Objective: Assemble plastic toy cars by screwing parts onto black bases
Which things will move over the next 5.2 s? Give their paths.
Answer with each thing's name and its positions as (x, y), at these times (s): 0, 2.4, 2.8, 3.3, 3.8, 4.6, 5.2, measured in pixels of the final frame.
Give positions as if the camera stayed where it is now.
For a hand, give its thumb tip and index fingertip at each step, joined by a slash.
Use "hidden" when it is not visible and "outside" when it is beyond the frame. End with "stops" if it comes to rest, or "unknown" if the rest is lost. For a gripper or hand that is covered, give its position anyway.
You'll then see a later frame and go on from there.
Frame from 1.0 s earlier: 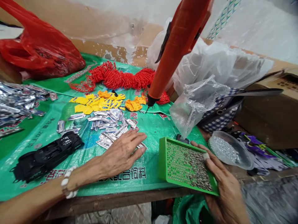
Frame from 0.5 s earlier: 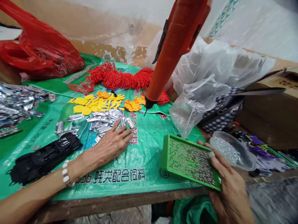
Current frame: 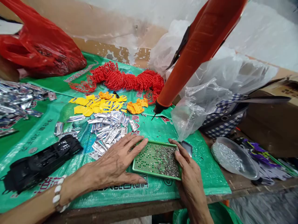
green screw tray: (157, 160) (158, 144) (155, 146) (153, 144) stops
left hand: (145, 183)/(149, 141) (147, 155)/(150, 127) (142, 155)/(148, 131) (135, 187)/(140, 181) (132, 189)/(142, 176) (131, 186)/(142, 181) (129, 199)/(139, 188)
right hand: (175, 148)/(170, 141) (166, 214)/(164, 193) (161, 165)/(158, 158) (150, 138)/(147, 141) (148, 139)/(147, 145) (154, 144)/(154, 146) (155, 145)/(154, 146)

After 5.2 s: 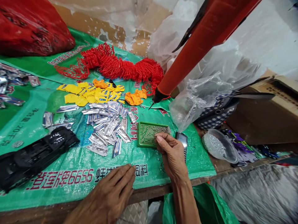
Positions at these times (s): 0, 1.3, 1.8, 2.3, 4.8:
black toy car base: (36, 158) (36, 158) (36, 158) (51, 153) (106, 148)
left hand: (130, 186)/(139, 175) (122, 191)/(138, 181) unknown
right hand: (156, 136)/(154, 137) (163, 135)/(161, 138) (163, 134)/(160, 137) (160, 138)/(162, 140) (81, 75)/(87, 71)

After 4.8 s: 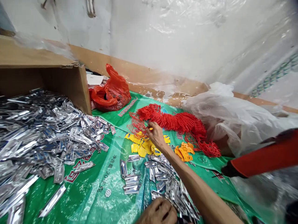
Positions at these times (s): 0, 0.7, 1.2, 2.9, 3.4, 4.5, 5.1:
black toy car base: (168, 219) outside hidden outside outside outside outside
red plastic roll cage: (139, 129) outside outside outside outside outside outside
left hand: outside/(188, 219) outside/(178, 199) unknown
right hand: (144, 129)/(146, 125) outside outside/(160, 200) unknown

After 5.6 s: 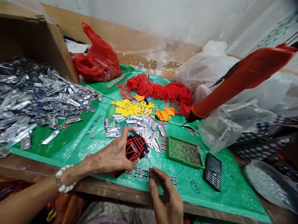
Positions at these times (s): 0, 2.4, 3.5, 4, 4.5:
black toy car base: (132, 152) (139, 170) (141, 166) (147, 168) (144, 169)
red plastic roll cage: (134, 149) (143, 170) (144, 166) (147, 166) (146, 168)
orange toy car hood: hidden (161, 114) (166, 175) hidden hidden
left hand: (134, 165)/(135, 136) (143, 183)/(149, 159) (139, 177)/(147, 155) (139, 174)/(146, 152) (144, 182)/(147, 153)
right hand: (150, 178)/(149, 168) (159, 116)/(162, 112) (163, 175)/(163, 170) unknown

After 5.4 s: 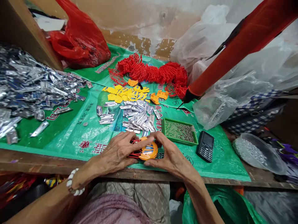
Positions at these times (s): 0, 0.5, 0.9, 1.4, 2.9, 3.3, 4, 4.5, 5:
black toy car base: (137, 150) (140, 150) (140, 148) (141, 148) (154, 151) (153, 150) (155, 148) (146, 139) (150, 143)
red plastic roll cage: (136, 149) (138, 147) (138, 145) (139, 145) (153, 148) (151, 147) (152, 146) (137, 135) (142, 138)
orange toy car hood: (148, 150) (150, 150) (150, 151) (150, 150) (164, 154) (164, 153) (164, 151) (158, 121) (163, 125)
red electric screwdriver: (237, 50) (237, 50) (237, 50) (237, 50) (236, 48) (226, 65) stops
left hand: (138, 157)/(150, 138) (138, 156)/(152, 146) (137, 153)/(153, 145) (138, 155)/(152, 146) (153, 156)/(166, 150) (152, 154)/(165, 149) (150, 154)/(165, 147) (146, 126)/(151, 135) (151, 131)/(153, 138)
right hand: (143, 162)/(147, 142) (145, 161)/(147, 140) (145, 161)/(149, 142) (144, 161)/(149, 141) (214, 57)/(221, 49) (199, 124)/(198, 131) (173, 149)/(168, 162) (177, 146)/(168, 154) (174, 145)/(168, 153)

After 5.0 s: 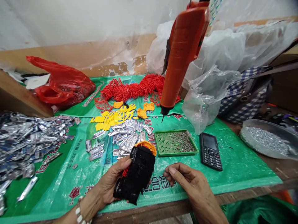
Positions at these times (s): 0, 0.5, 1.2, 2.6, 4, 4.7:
black toy car base: (136, 174) (142, 185) (142, 174) (146, 173) stops
red plastic roll cage: (126, 171) (133, 179) (140, 170) (146, 172) (147, 171) (148, 170)
orange toy car hood: (147, 147) (153, 164) (155, 176) (159, 174) stops
red electric screwdriver: (182, 56) (182, 56) (182, 56) (208, 81) (198, 89) (208, 121)
left hand: (132, 160)/(141, 164) (139, 186)/(152, 177) (139, 181)/(155, 170) (140, 182)/(158, 169) (144, 181)/(158, 169) (146, 181)/(159, 167)
right hand: (168, 166)/(166, 176) (159, 167)/(158, 165) (185, 174)/(180, 167) (163, 103)/(168, 100) (159, 111)/(162, 102) (193, 91)/(174, 110)

